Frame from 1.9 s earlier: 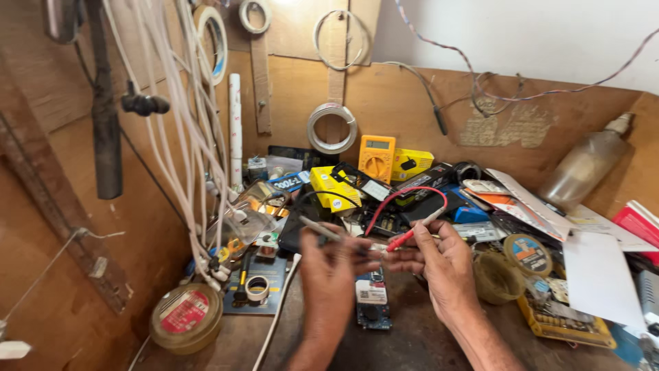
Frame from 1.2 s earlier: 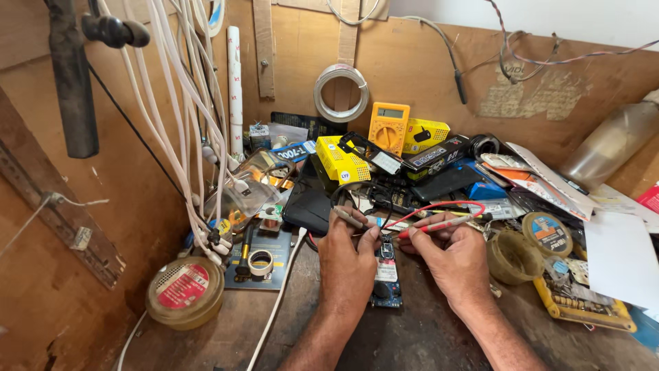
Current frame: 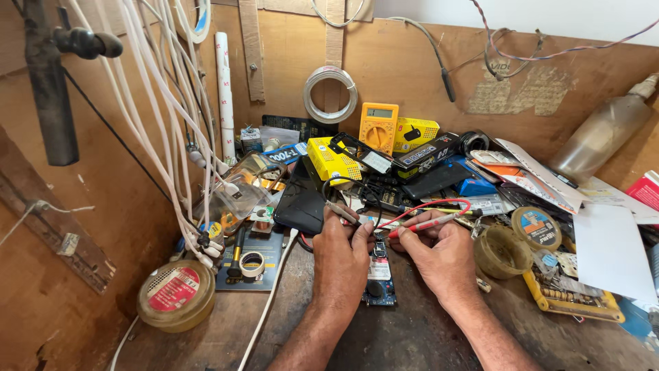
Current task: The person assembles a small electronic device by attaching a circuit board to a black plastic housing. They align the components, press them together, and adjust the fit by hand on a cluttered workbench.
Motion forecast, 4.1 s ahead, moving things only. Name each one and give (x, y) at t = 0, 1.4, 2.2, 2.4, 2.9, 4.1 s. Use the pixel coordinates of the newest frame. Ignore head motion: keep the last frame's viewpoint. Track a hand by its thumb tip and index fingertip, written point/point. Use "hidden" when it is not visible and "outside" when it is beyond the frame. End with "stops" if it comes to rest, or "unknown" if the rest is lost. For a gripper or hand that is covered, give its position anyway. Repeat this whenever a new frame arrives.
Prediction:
blue phone circuit board: (379, 272) (379, 272) (379, 272) (379, 272) (379, 272) (393, 256)
red multimeter probe: (419, 227) (417, 232) (422, 230) (427, 222) (348, 219) (306, 209)
black multimeter probe: (344, 214) (340, 221) (342, 219) (335, 214) (323, 203) (293, 205)
left hand: (367, 222)/(356, 217) (367, 224)/(355, 215) (369, 226)/(360, 224) (362, 216)/(352, 214) (360, 207)/(356, 214) (392, 270)/(358, 239)
right hand: (402, 229)/(403, 229) (402, 234)/(405, 234) (404, 234)/(405, 233) (411, 224)/(417, 214) (408, 224)/(403, 221) (456, 208)/(458, 206)

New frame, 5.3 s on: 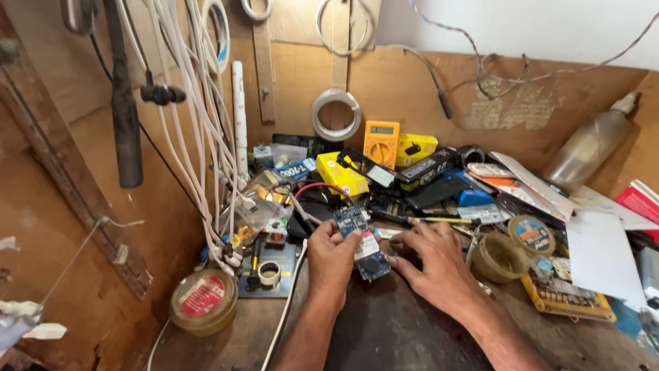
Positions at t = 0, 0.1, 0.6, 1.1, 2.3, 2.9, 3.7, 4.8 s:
blue phone circuit board: (362, 243) (363, 244) (375, 243) (387, 244) (378, 242) (380, 244) (387, 251) (376, 246)
left hand: (358, 231)/(357, 221) (359, 230)/(357, 220) (372, 231)/(368, 222) (382, 234)/(362, 224) (362, 231)/(370, 218) (364, 230)/(372, 218) (363, 232)/(369, 218) (360, 233)/(368, 222)
right hand: (392, 262)/(396, 244) (392, 262)/(395, 248) (405, 236)/(404, 230) (401, 238)/(399, 226) (386, 238)/(388, 229) (381, 239)/(382, 229) (400, 235)/(398, 216) (382, 254)/(377, 226)

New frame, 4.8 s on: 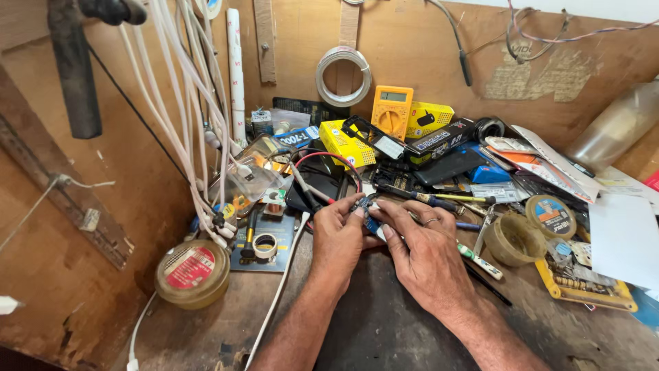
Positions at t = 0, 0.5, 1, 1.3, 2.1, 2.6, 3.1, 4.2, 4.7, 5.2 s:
blue phone circuit board: (379, 223) (387, 227) (382, 223) (382, 222) (384, 223) (386, 224) (393, 232) stops
right hand: (385, 231)/(382, 201) (406, 217)/(407, 204) (384, 215)/(392, 212) (387, 217)/(392, 210) (389, 215)/(396, 209) (387, 217)/(401, 216) (399, 206)/(397, 212) (390, 204)/(395, 213) (389, 206)/(393, 215) (416, 198)/(419, 191)

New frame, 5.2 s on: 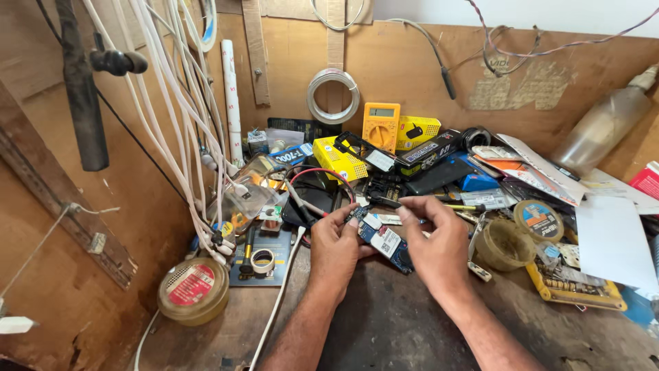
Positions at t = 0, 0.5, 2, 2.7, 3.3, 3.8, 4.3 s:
blue phone circuit board: (383, 239) (369, 231) (377, 233) (376, 225) (378, 219) (370, 221) (371, 230)
left hand: (354, 218)/(363, 205) (351, 219)/(357, 206) (350, 215)/(359, 197) (344, 209)/(348, 196) (345, 203)/(344, 189) (357, 217)/(358, 196) (359, 220)/(348, 194)
right hand: (403, 210)/(406, 203) (369, 238)/(372, 215) (375, 213)/(374, 216) (405, 199)/(403, 191) (380, 243)/(393, 206) (373, 244)/(398, 191) (361, 258)/(379, 207)

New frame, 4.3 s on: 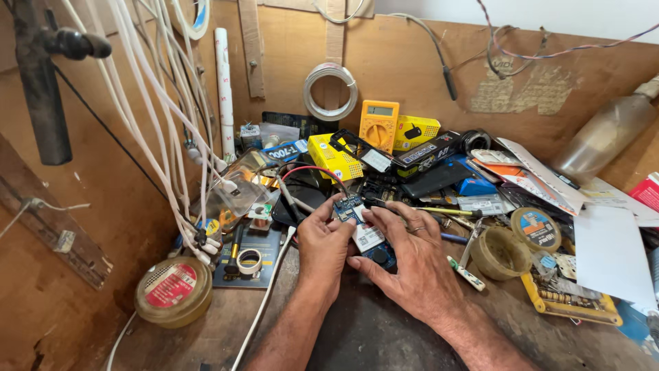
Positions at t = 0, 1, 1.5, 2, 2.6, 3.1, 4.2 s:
blue phone circuit board: (366, 233) (364, 233) (363, 235) (364, 234) (370, 236) (388, 238) (376, 238)
left hand: (353, 221)/(343, 194) (351, 221)/(344, 195) (350, 222)/(344, 198) (349, 224)/(344, 197) (357, 224)/(351, 196) (368, 211)/(364, 189) (357, 211)/(363, 199)
right hand: (353, 262)/(375, 209) (358, 265)/(371, 217) (355, 270)/(369, 216) (358, 262)/(375, 214) (394, 221)/(397, 213) (394, 226)/(401, 224) (378, 217)/(382, 217)

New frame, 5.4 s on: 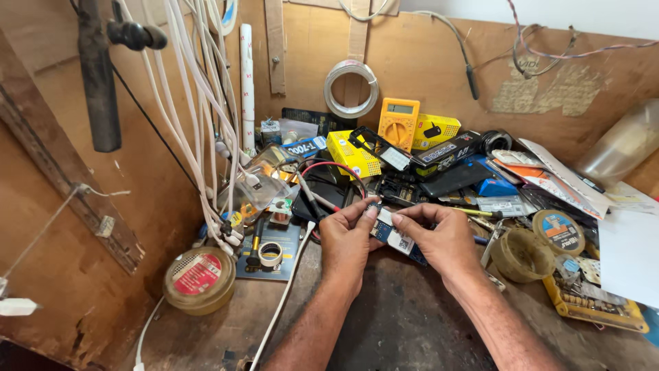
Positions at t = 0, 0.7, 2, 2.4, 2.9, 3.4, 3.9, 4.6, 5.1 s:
blue phone circuit board: (396, 235) (396, 234) (407, 213) (398, 215) (397, 220) (450, 182) (445, 199) (459, 189) (464, 188)
left hand: (374, 208)/(380, 199) (368, 203)/(380, 199) (379, 203)/(376, 197) (374, 216)/(366, 186) (377, 215)/(370, 187) (352, 198)/(346, 187) (358, 210)/(366, 197) (383, 212)/(391, 187) (375, 171)/(377, 138)
right hand: (396, 218)/(396, 218) (397, 218)/(396, 216) (415, 224)/(425, 185) (409, 234)/(419, 190) (407, 242)/(411, 207) (444, 208)/(469, 175) (435, 220)/(461, 189) (445, 208)/(475, 184) (447, 207)/(479, 183)

